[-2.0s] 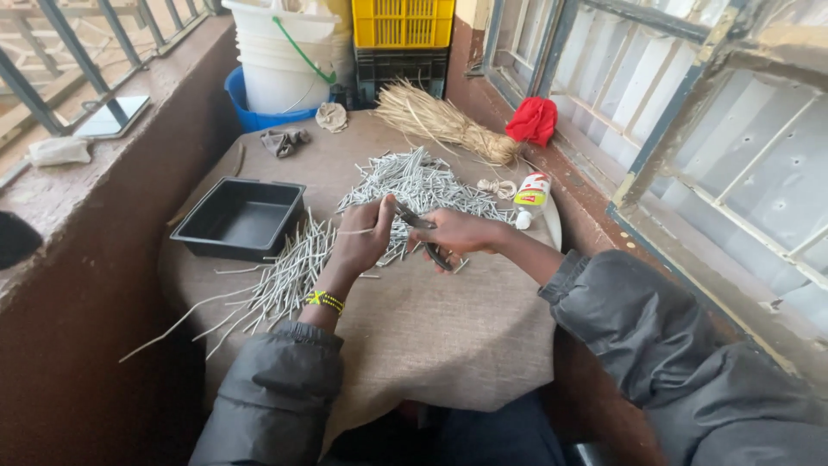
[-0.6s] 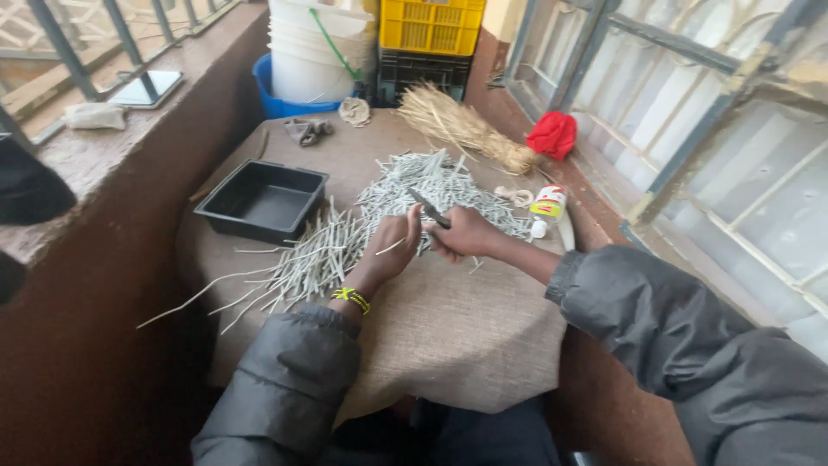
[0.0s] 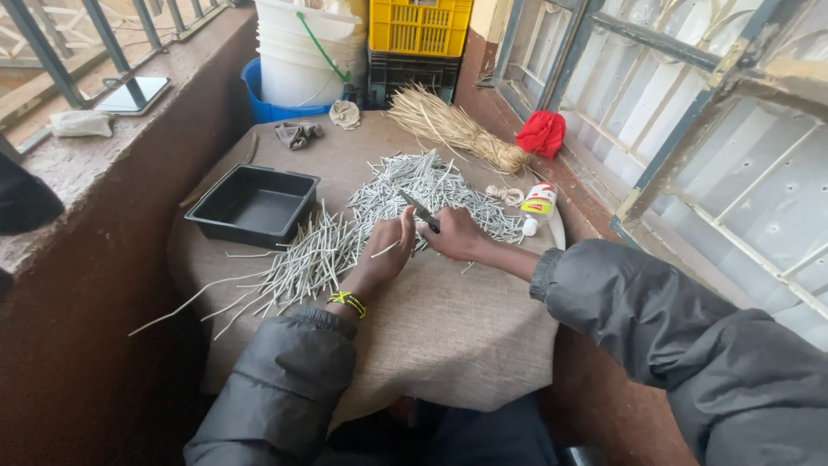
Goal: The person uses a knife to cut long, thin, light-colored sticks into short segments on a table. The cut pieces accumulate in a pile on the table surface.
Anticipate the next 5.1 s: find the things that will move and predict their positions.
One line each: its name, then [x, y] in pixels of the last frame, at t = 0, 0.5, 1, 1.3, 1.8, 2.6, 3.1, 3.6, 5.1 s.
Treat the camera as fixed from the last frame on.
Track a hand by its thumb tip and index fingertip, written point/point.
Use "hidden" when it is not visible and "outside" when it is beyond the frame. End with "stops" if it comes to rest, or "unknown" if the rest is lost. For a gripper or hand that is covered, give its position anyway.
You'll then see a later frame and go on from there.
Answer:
dark metal cutting pliers: [427, 217] [428, 217] [425, 226] [427, 229] [406, 273] [468, 247] [455, 238] [452, 235] [475, 206]
short thin light-grey stick: [389, 249] [383, 245] [367, 234] [331, 239] hidden hidden hidden hidden hidden
left hand: [410, 207]/[411, 253] [407, 208]/[408, 249] [398, 204]/[389, 243] [362, 202]/[354, 240] [300, 223]/[303, 215] [407, 229]/[408, 225] [378, 194]/[376, 192] [392, 177]/[389, 170] [415, 170]/[408, 188]
right hand: [420, 227]/[439, 245] [419, 228]/[432, 246] [408, 228]/[417, 257] [411, 231]/[409, 250] [401, 286]/[399, 272] [451, 239]/[442, 252] [440, 239]/[429, 256] [438, 240]/[429, 258] [440, 139]/[438, 166]

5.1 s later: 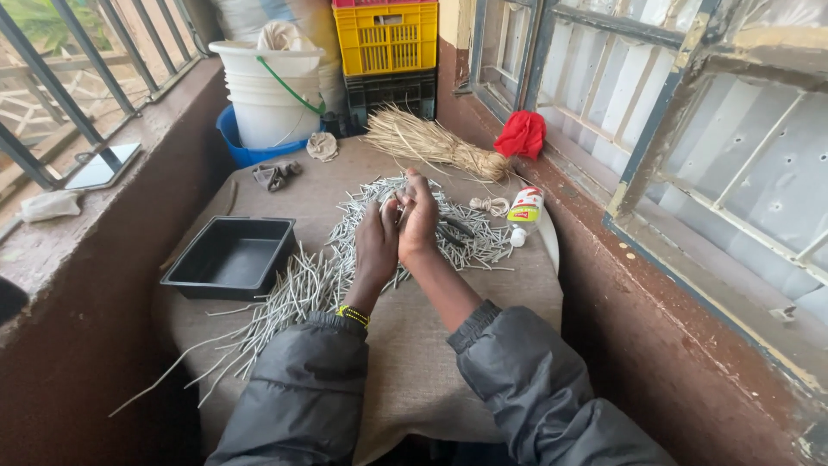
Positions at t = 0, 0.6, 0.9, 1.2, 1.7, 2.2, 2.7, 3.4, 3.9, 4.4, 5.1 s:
long thin light-grey stick: [400, 203] [383, 202] [407, 203] [413, 188] [423, 192] [436, 192] [456, 198] [442, 169] [468, 171] [463, 178] [461, 185]
left hand: [393, 203]/[390, 221] [378, 211]/[383, 221] [413, 228]/[400, 257] [407, 229]/[398, 258] [388, 214]/[391, 249] [382, 211]/[401, 241] [343, 206]/[361, 225] [422, 234]/[406, 265] [389, 218]/[402, 252] [419, 227]/[408, 263] [384, 213]/[400, 250]
right hand: [414, 167]/[416, 195] [372, 177]/[402, 211] [382, 174]/[406, 204] [418, 174]/[432, 204] [428, 173]/[432, 210] [439, 173]/[438, 208] [464, 186]/[451, 207] [450, 171]/[437, 213] [471, 170]/[457, 209] [467, 173]/[454, 213] [460, 175]/[450, 216]

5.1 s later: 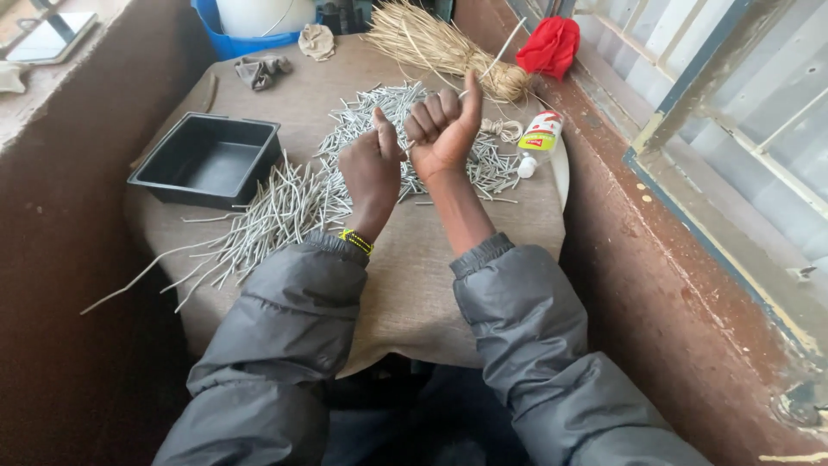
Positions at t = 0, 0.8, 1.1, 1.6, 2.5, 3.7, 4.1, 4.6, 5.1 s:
long thin light-grey stick: [472, 88] [446, 108] [441, 101] [418, 106] [466, 124] [408, 102] [424, 111] [433, 107] [455, 94]
left hand: [380, 114]/[396, 161] [366, 111]/[371, 149] [317, 106]/[354, 126] [311, 109]/[355, 128] [387, 140]/[389, 121] [405, 131]/[399, 153] [408, 132]/[398, 168] [386, 155]/[392, 179] [401, 139]/[397, 173]
right hand: [473, 73]/[455, 123] [379, 159]/[380, 148] [373, 147]/[369, 131] [417, 102]/[405, 90] [495, 84]/[471, 125] [409, 101]/[393, 116] [434, 85]/[428, 125] [444, 74]/[433, 110] [445, 88]/[442, 128]

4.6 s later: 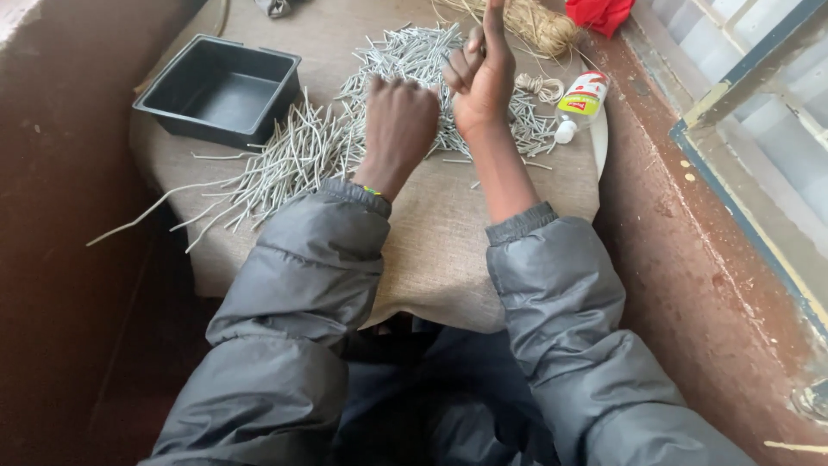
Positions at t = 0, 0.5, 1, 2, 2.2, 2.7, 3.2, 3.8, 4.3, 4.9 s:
long thin light-grey stick: [476, 47] [503, 33] [505, 28] [500, 29] [504, 14] [427, 27] [473, 11] [434, 10] [488, 7] [446, 29]
left hand: [415, 99]/[419, 128] [433, 83]/[424, 121] [439, 88]/[421, 130] [364, 38]/[411, 83] [348, 33]/[393, 82] [402, 91]/[406, 121] [404, 65]/[397, 118] [412, 78]/[411, 124] [405, 63]/[416, 121] [384, 61]/[382, 84]
right hand: [497, 6]/[476, 50] [497, 22]/[484, 73] [498, 22]/[475, 67] [494, 18]/[474, 45] [495, 6]/[471, 25] [423, 41]/[404, 54] [459, 26]/[451, 38] [437, 23]/[434, 74] [491, 12]/[470, 71] [426, 34]/[410, 57]

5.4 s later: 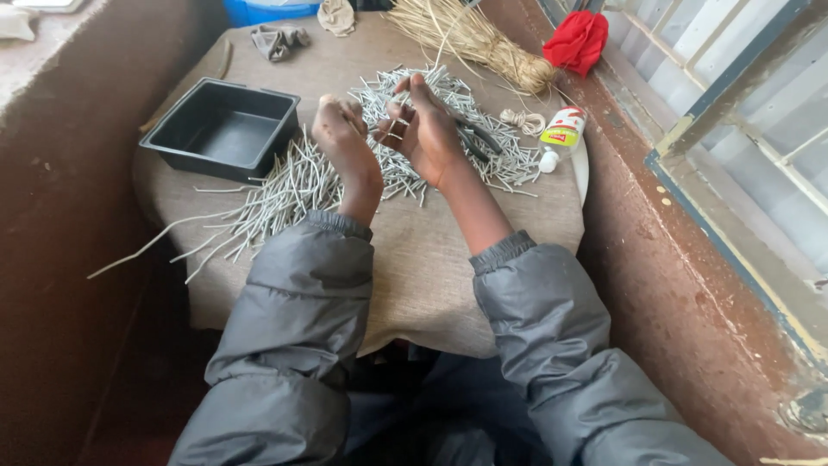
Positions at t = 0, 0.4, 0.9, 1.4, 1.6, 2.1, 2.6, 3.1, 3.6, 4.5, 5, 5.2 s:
long thin light-grey stick: [431, 74] [427, 63] [482, 49] [458, 47] [470, 50] [419, 67] [435, 71] [452, 72] [436, 63] [487, 51] [426, 50] [418, 58]
left hand: [334, 104]/[347, 123] [408, 124]/[399, 166] [397, 113]/[395, 158] [412, 129]/[407, 173] [388, 119]/[403, 164] [404, 121]/[406, 153] [421, 133]/[404, 142] [415, 119]/[402, 123] [422, 137]/[412, 178] [388, 132]/[390, 169] [406, 147]/[396, 184] [409, 146]/[396, 179]
right hand: [415, 76]/[399, 94] [420, 71]/[396, 81] [486, 44]/[464, 28] [453, 49]/[429, 77] [457, 55]/[447, 66] [406, 76]/[387, 73] [420, 77]/[409, 73] [434, 71]/[432, 96] [426, 65]/[417, 95] [494, 47]/[475, 37] [424, 57]/[404, 59] [417, 64]/[399, 81]

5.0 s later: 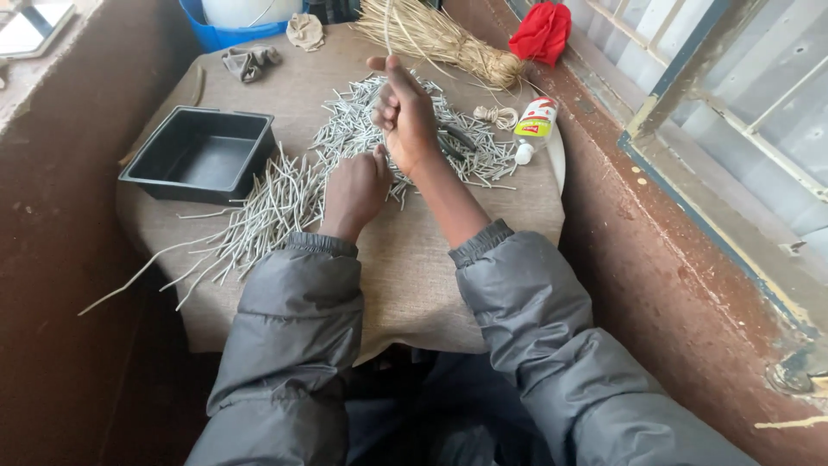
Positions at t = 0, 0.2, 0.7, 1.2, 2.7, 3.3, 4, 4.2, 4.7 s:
long thin light-grey stick: [389, 54] [382, 63] [416, 45] [402, 63] [398, 71] [364, 80] [351, 81] [340, 93] [378, 61]
left hand: [382, 150]/[376, 188] [386, 150]/[376, 183] [377, 129]/[391, 167] [378, 136]/[387, 157] [387, 139]/[384, 155] [306, 126]/[320, 139] [379, 149]/[378, 188] [385, 155]/[382, 184] [386, 142]/[380, 182]
right hand: [387, 61]/[368, 65] [382, 69]/[366, 87] [417, 50]/[409, 50] [395, 67]/[377, 85] [387, 88]/[377, 66] [344, 83]/[316, 105] [346, 93]/[337, 111] [332, 104]/[326, 124] [373, 68]/[365, 103]

